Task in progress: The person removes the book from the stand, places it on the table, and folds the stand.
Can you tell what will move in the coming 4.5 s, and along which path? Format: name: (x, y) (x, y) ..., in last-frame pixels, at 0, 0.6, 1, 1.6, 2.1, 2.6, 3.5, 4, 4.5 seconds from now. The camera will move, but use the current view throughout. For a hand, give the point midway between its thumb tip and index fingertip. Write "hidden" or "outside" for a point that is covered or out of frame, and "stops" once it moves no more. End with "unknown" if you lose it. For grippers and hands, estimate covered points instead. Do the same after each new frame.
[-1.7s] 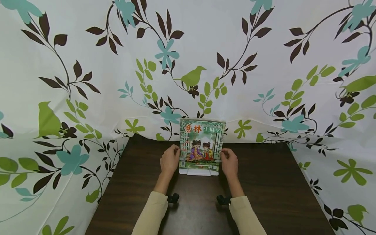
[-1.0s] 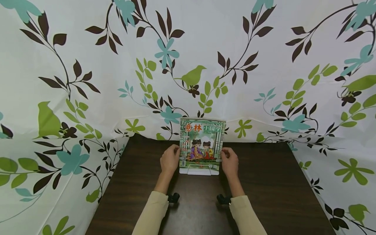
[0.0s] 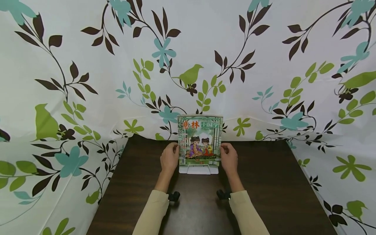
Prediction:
green illustrated magazine: (200, 140) (200, 139) (200, 139) (199, 138) (199, 136) (199, 135) (200, 132) (200, 131) (206, 129)
left hand: (177, 146) (177, 145) (177, 145) (176, 145) (176, 143) (175, 142) (175, 139) (175, 138) (180, 137)
right hand: (220, 147) (220, 146) (221, 145) (220, 144) (220, 143) (220, 142) (221, 139) (223, 139) (229, 138)

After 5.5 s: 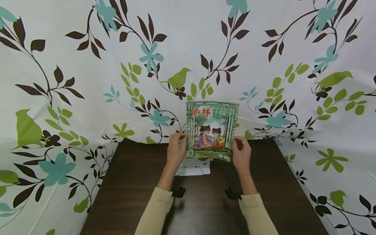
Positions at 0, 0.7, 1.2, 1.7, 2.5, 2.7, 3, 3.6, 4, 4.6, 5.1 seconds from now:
green illustrated magazine: (211, 131) (221, 134) (233, 138) (239, 142) (246, 154) (247, 158) (248, 165) (248, 170) (247, 171) (245, 172) (243, 173)
left hand: (185, 138) (196, 139) (207, 142) (214, 145) (222, 153) (223, 156) (225, 161) (225, 165) (225, 166) (225, 167) (224, 168)
right hand: (233, 140) (244, 144) (256, 150) (264, 155) (270, 167) (270, 173) (271, 179) (271, 183) (271, 184) (268, 183) (267, 182)

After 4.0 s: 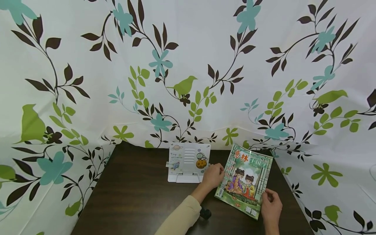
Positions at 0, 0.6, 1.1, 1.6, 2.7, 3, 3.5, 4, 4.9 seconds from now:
left hand: (223, 173) (223, 175) (222, 176) (221, 178) (220, 180) (221, 180) (221, 181) (220, 183) (210, 156)
right hand: (267, 194) (265, 193) (263, 192) (263, 194) (262, 199) (262, 199) (262, 199) (262, 199) (258, 190)

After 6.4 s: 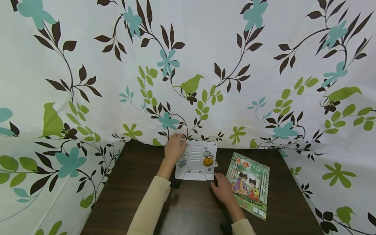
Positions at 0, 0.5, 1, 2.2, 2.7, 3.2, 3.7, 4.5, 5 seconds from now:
left hand: (183, 140) (182, 142) (183, 141) (182, 141) (182, 142) (181, 143) (179, 145) (178, 147) (177, 149)
right hand: (212, 180) (208, 182) (210, 181) (209, 180) (207, 182) (206, 179) (206, 178) (206, 174) (206, 173)

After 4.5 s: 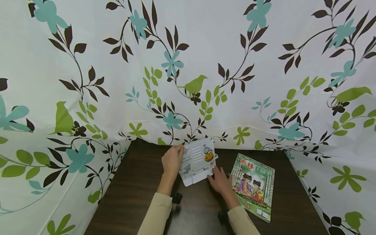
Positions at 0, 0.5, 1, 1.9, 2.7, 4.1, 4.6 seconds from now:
left hand: (182, 148) (181, 149) (181, 152) (182, 158) (184, 163) (189, 171) (192, 171)
right hand: (210, 175) (210, 174) (209, 173) (209, 169) (209, 166) (209, 164) (208, 162)

